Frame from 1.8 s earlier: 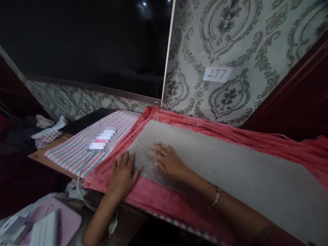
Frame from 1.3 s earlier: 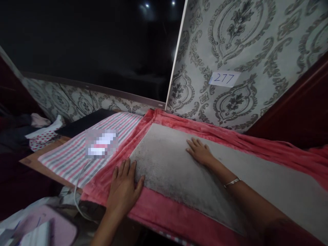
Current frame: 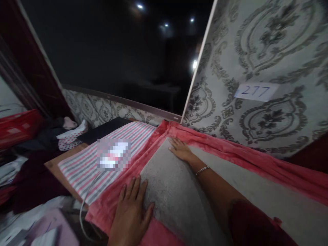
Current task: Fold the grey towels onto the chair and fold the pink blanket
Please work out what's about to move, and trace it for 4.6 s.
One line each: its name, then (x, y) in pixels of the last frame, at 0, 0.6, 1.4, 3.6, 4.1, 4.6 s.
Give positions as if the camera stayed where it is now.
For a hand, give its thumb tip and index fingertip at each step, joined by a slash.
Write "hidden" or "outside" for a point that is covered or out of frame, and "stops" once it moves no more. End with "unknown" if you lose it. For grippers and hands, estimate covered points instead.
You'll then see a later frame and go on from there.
grey towel: (231, 198) (231, 198) (231, 198) (273, 230) (271, 227) (270, 222)
left hand: (148, 203)/(147, 183) (148, 203)/(146, 182) (170, 193)/(167, 171) (281, 182)/(273, 180) (308, 245)/outside (309, 224)/(279, 203)
right hand: (168, 149)/(168, 141) (179, 200)/(173, 180) (304, 241)/(287, 213) outside outside outside

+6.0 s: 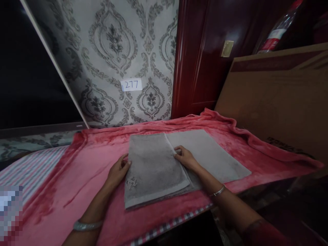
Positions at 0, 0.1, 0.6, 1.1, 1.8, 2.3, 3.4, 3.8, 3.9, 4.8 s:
left hand: (131, 161)/(129, 155) (131, 161)/(129, 155) (133, 162)/(129, 153) (135, 163)/(130, 154) (136, 166)/(130, 153) (136, 167)/(132, 154) (161, 148)/(163, 139) (162, 144)/(165, 139) (162, 144)/(165, 138) (148, 152)/(150, 145)
right hand: (174, 156)/(173, 152) (173, 153)/(172, 147) (170, 144)/(165, 140) (172, 153)/(170, 144) (178, 163)/(174, 152) (178, 166)/(175, 153) (155, 203)/(142, 185) (157, 176)/(148, 163) (159, 181)/(149, 167) (142, 204)/(134, 181)

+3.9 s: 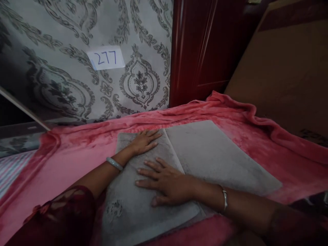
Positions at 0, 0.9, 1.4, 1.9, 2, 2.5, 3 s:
left hand: (157, 144)/(161, 135) (138, 157)/(141, 146) (137, 160)/(140, 148) (137, 160)/(140, 148) (137, 160)/(140, 148) (136, 157)/(138, 145) (169, 161)/(166, 145)
right hand: (151, 206)/(137, 184) outside/(113, 211) outside/(109, 233) outside/(100, 241) outside outside (181, 225)/(175, 192)

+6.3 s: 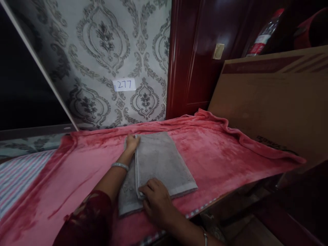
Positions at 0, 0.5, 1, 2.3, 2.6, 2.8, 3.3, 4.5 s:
left hand: (140, 137)/(137, 137) (137, 135)/(137, 138) (136, 137)/(134, 140) (134, 146)/(135, 141) unknown
right hand: (147, 200)/(138, 194) (146, 203)/(138, 197) (140, 202)/(135, 201) (138, 204)/(133, 205) (136, 204)/(132, 205) (136, 205)/(132, 205) (155, 160)/(151, 152) (153, 199)/(141, 188)

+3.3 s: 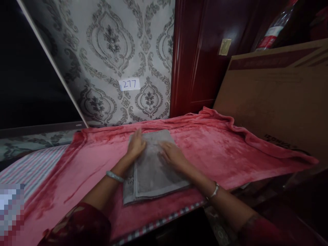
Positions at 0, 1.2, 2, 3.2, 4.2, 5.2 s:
left hand: (146, 143)/(143, 132) (152, 163)/(153, 152) (158, 202)/(163, 176) (156, 197)/(164, 186) (154, 198)/(161, 176) (131, 165)/(135, 161)
right hand: (157, 156)/(154, 148) (155, 190)/(144, 180) (150, 153)/(146, 144) (137, 137)/(137, 138) (137, 146)/(134, 138) (139, 178)/(132, 163)

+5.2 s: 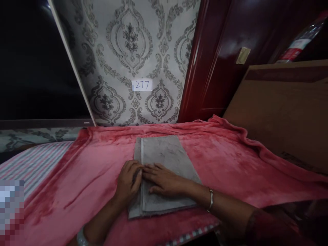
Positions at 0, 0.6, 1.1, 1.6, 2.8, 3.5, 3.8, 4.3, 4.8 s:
grey towel: (164, 171) (164, 171) (164, 171) (164, 171) (164, 171) (165, 155) (169, 112) (163, 180) (162, 180)
left hand: (140, 171)/(144, 168) (159, 150)/(155, 142) (160, 150)/(156, 142) (160, 150)/(157, 142) (141, 146)/(132, 141) (144, 124)/(141, 123) (133, 93)/(123, 82) (129, 191)/(138, 183) (161, 217)/(170, 194)
right hand: (147, 187)/(140, 169) (164, 147)/(165, 140) (166, 148)/(167, 141) (186, 213)/(176, 189) (187, 151)/(185, 146) (179, 128)/(179, 127) (197, 112)/(199, 102) (200, 180)/(189, 175) (172, 181)/(164, 171)

